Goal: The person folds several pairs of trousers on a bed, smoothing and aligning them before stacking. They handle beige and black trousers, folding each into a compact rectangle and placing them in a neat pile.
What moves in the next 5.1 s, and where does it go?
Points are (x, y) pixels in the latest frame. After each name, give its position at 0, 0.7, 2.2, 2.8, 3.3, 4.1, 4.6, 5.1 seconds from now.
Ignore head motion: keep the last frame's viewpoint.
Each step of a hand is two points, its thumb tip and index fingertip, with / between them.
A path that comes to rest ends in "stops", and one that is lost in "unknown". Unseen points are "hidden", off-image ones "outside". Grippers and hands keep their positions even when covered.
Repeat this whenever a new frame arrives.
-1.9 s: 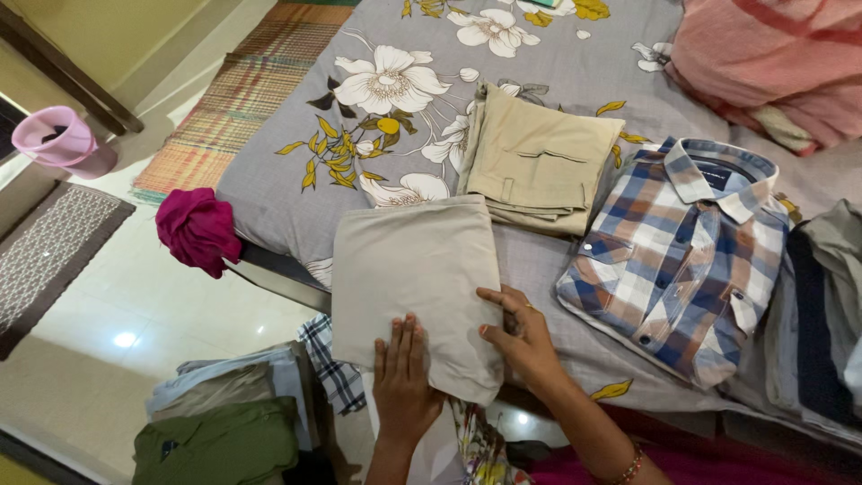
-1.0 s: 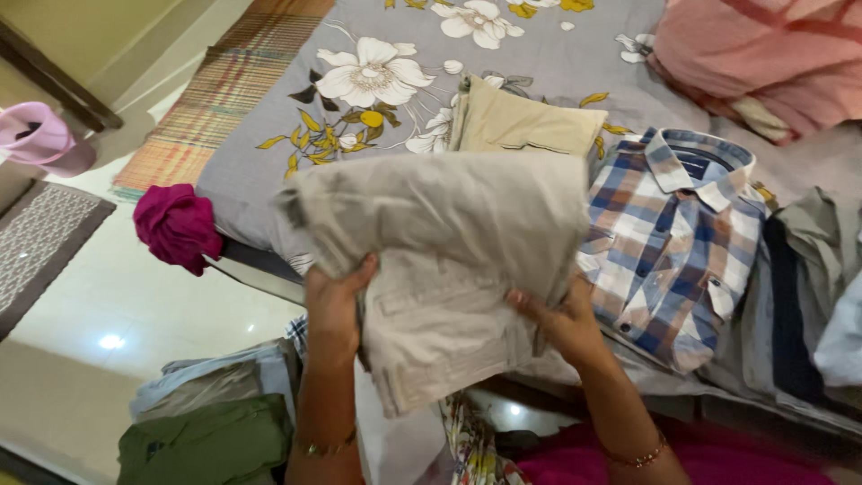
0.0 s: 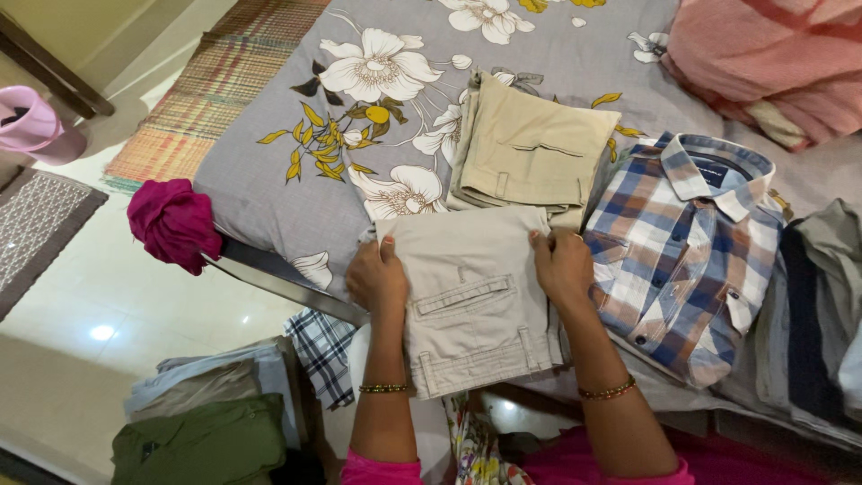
light beige trousers: (471, 296) (463, 298) (502, 193) (532, 153) (528, 146) (533, 135) (529, 125) (529, 125)
left hand: (390, 238)/(383, 251) (431, 245)/(399, 218) (472, 187)/(477, 160) (474, 142)/(461, 129) (475, 141)/(465, 130) (541, 168)/(530, 143) (530, 175)/(515, 129) (556, 178)/(530, 142)
right hand: (532, 229)/(547, 249) (472, 255)/(481, 218) (574, 208)/(556, 213) (581, 167)/(580, 146) (574, 160)/(579, 145) (572, 193)/(577, 166) (516, 170)/(521, 135) (523, 141)/(529, 109)

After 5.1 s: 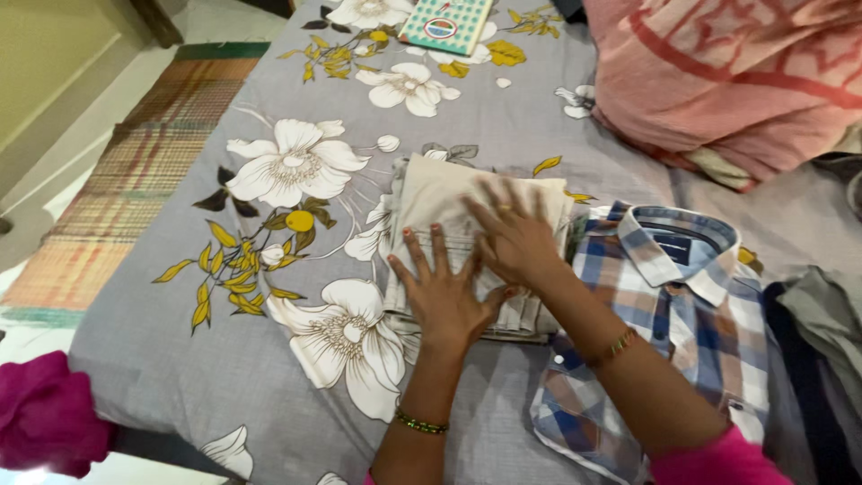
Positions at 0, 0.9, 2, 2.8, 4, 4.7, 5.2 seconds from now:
khaki tan trousers: hidden hidden hidden hidden outside (443, 468) (437, 483)
left hand: (513, 291)/(477, 244) (511, 285)/(486, 241) (477, 375)/(467, 328) outside outside outside outside
right hand: (469, 240)/(470, 199) (489, 203)/(505, 175) (478, 383)/(473, 332) outside outside (520, 435)/(547, 370) outside

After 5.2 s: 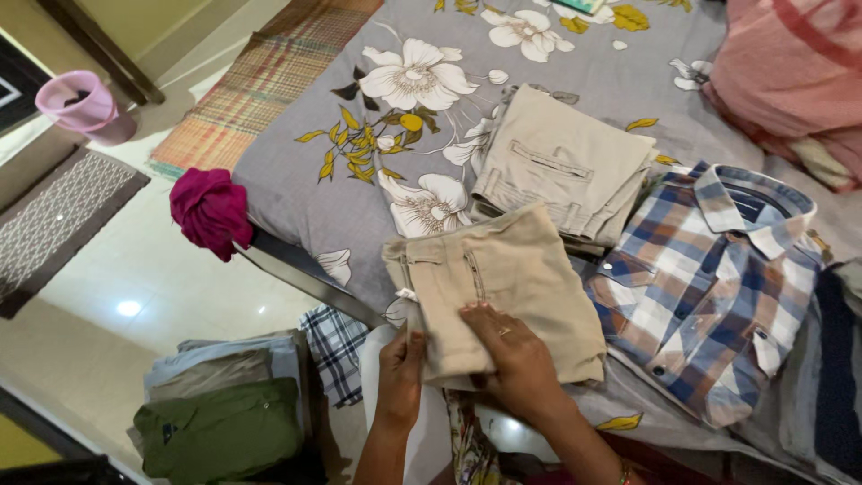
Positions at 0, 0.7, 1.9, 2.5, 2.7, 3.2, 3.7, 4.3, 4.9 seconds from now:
khaki tan trousers: (496, 296) (591, 302) (548, 281) (543, 284) (541, 286) (538, 284) (535, 285) (545, 285) (546, 284)
left hand: (415, 324)/(440, 324) (383, 299)/(369, 280) (673, 352)/(682, 337) (725, 344)/(719, 324) (720, 342)/(710, 337) (715, 346)/(717, 343) (727, 337)/(722, 332) (768, 336)/(774, 328) (777, 340)/(779, 330)
right hand: (470, 367)/(470, 305) (772, 355)/(842, 342) (743, 343)/(757, 328) (732, 340)/(746, 342) (733, 342)/(744, 341) (739, 340)/(747, 345) (738, 335)/(751, 323) (754, 335)/(763, 330) (762, 335)/(777, 333)

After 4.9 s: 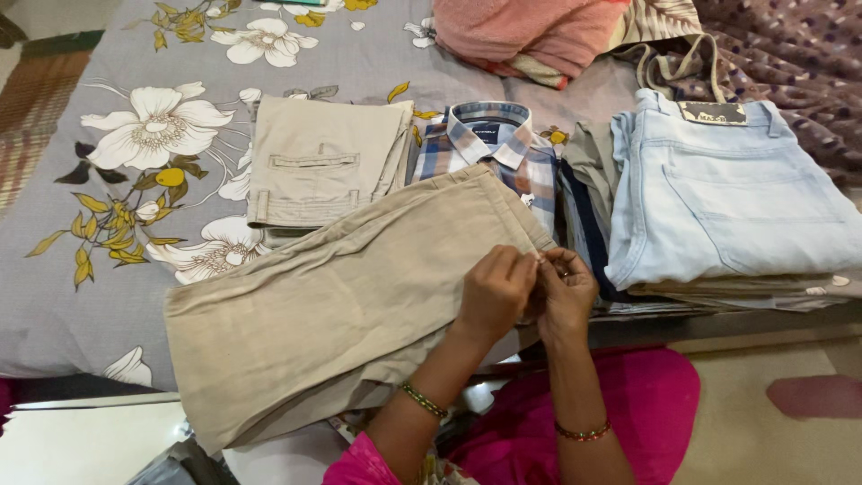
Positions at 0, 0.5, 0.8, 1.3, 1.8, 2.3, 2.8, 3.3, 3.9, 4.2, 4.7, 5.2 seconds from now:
khaki tan trousers: (353, 300) (353, 299) (358, 296) (394, 295) (371, 315) (377, 304) (352, 308) (307, 346) (357, 324) (351, 325) stops
left hand: (533, 264)/(530, 255) (522, 288)/(526, 259) (428, 303)/(432, 276) (210, 412)/(201, 398) (214, 449)/(200, 428) (244, 453)/(225, 415) (426, 329)/(409, 285) outside outside/(180, 455) outside outside outside
right hand: (540, 255)/(549, 248) (537, 256)/(540, 246) (533, 235)/(545, 221) (560, 189)/(560, 198) (531, 211)/(533, 222) (563, 262)/(545, 254) (485, 295)/(505, 264) (387, 399)/(372, 365) (376, 401)/(351, 384) (401, 400)/(371, 381) (378, 423)/(372, 420) (382, 411)/(382, 404)

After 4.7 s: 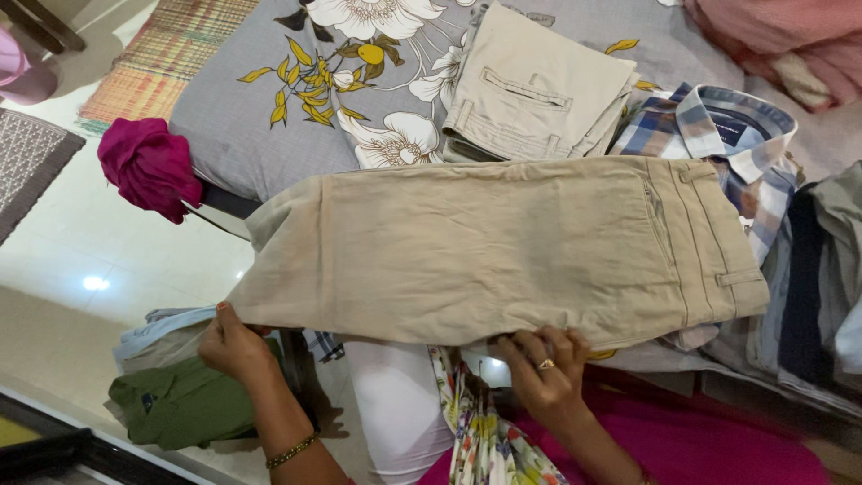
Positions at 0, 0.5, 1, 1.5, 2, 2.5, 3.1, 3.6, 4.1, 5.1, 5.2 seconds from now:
khaki tan trousers: (498, 252) (498, 251) (503, 259) (496, 253) (516, 256) (517, 258) (546, 239) (534, 250) (514, 256) (482, 249) (478, 252)
left hand: (221, 300)/(247, 309) (215, 292)/(237, 296) (261, 293)/(275, 284) (267, 277)/(257, 278) (468, 251)/(453, 216) (478, 233)/(463, 198) (485, 231)/(475, 189) (439, 239)/(430, 202) (295, 245)/(276, 242) (273, 218)/(214, 225) (321, 233)/(272, 217)
right hand: (507, 349)/(506, 343) (511, 340)/(516, 334) (527, 352)/(522, 339) (559, 312)/(564, 272) (637, 210)/(658, 179) (653, 156)/(694, 163) (768, 83)/(821, 77) (499, 235)/(495, 187) stops

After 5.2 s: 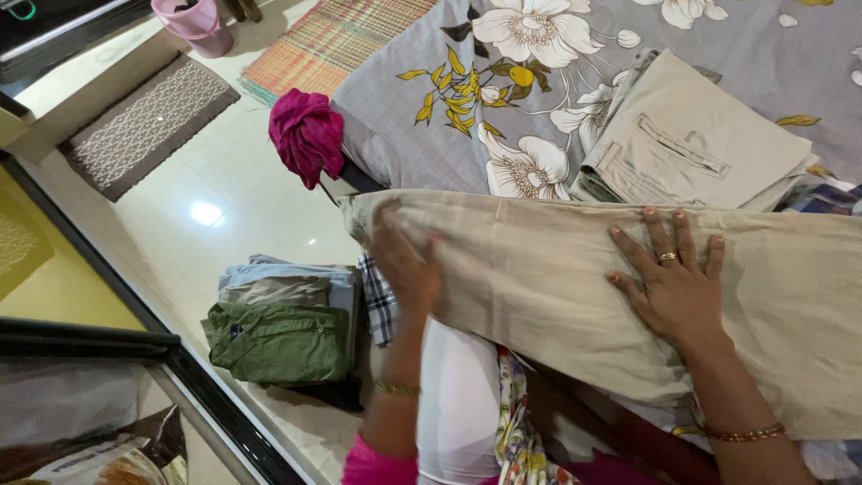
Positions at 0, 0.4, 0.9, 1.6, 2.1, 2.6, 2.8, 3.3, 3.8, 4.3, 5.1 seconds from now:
khaki tan trousers: (593, 290) (588, 289) (588, 289) (575, 290) (604, 291) (668, 326) (692, 298) (696, 298) (774, 299) (728, 300) (719, 297)
left hand: (432, 228)/(392, 202) (436, 212)/(384, 193) (351, 227)/(334, 226) (322, 255)/(327, 247) (247, 256)/(252, 238) (452, 277)/(432, 205) (640, 367)/(710, 332) (532, 339)/(563, 311) (517, 338)/(533, 331) (518, 354)/(530, 346) (580, 314)/(593, 294)
right hand: (610, 275)/(614, 229) (610, 273)/(614, 225) (610, 276)/(615, 227) (609, 276)/(613, 230) (523, 313)/(535, 253) (625, 331)/(568, 273) outside/(788, 290) (833, 350)/outside outside (822, 269)/(856, 241) (728, 249)/(732, 233)

